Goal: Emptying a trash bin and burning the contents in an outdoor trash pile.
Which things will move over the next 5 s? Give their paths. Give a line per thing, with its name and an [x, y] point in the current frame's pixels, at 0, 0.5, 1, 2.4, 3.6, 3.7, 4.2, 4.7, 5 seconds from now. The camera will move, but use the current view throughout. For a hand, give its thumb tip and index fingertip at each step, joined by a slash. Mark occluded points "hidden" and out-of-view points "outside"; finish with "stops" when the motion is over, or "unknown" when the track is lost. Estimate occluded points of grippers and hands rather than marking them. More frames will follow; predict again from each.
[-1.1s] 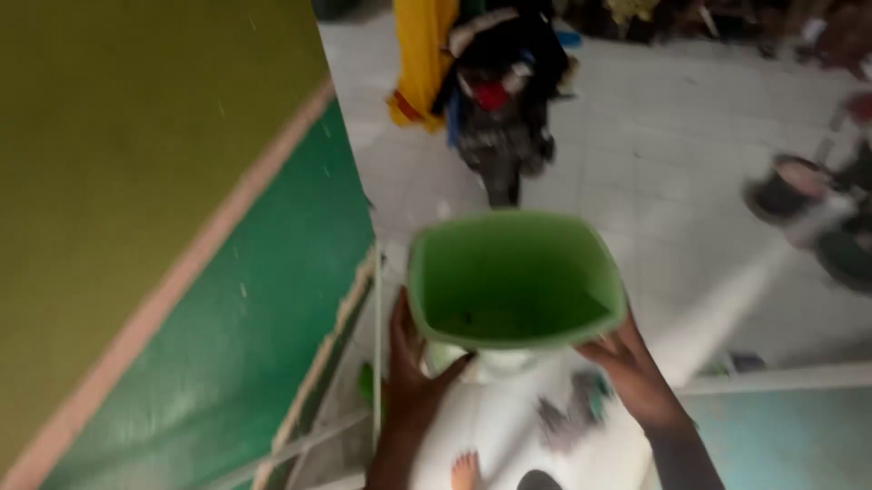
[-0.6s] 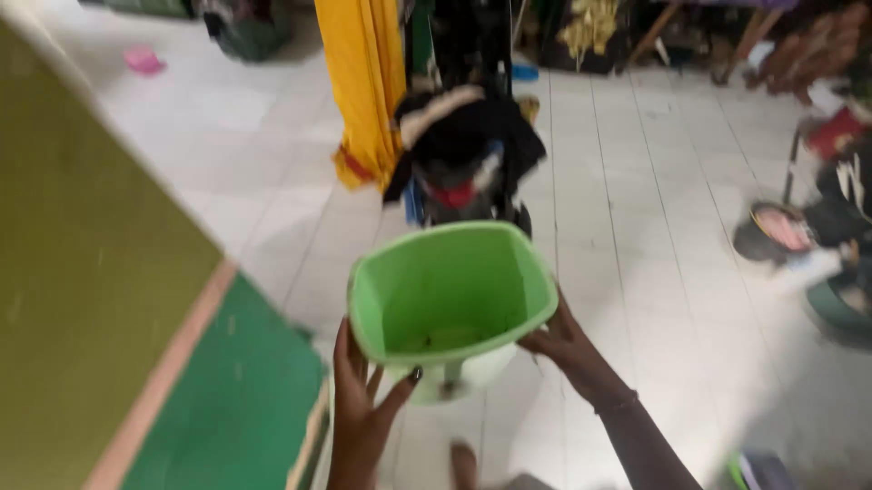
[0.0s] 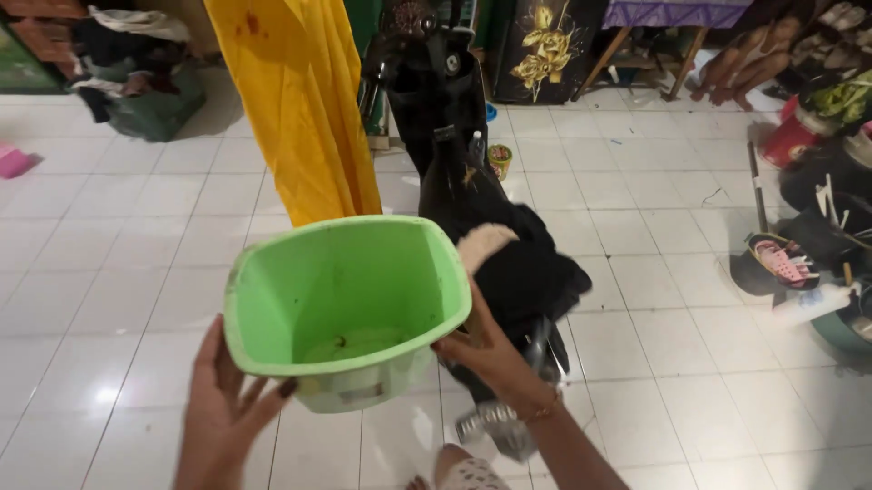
light green plastic trash bin: [347, 308] [161, 157] outside outside outside outside outside outside outside
right hand: [438, 346]/[459, 273] [245, 186]/[274, 141] [45, 98]/[77, 65] outside outside outside outside outside outside

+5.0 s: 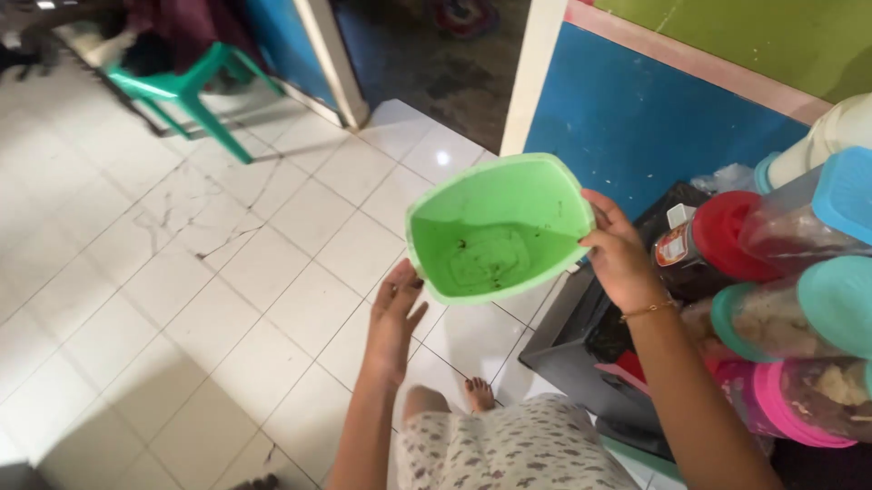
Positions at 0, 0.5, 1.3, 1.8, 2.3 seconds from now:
light green plastic trash bin: [499, 229] [518, 207] [543, 264] [549, 273] [573, 202]
left hand: [409, 282]/[410, 264] [468, 168]/[470, 168] [545, 235]/[543, 236] [554, 254]/[558, 250] [505, 200]/[506, 198]
right hand: [589, 241]/[584, 196] [543, 283]/[580, 268] [518, 291]/[529, 315] [519, 298]/[529, 324] [508, 263]/[505, 269]

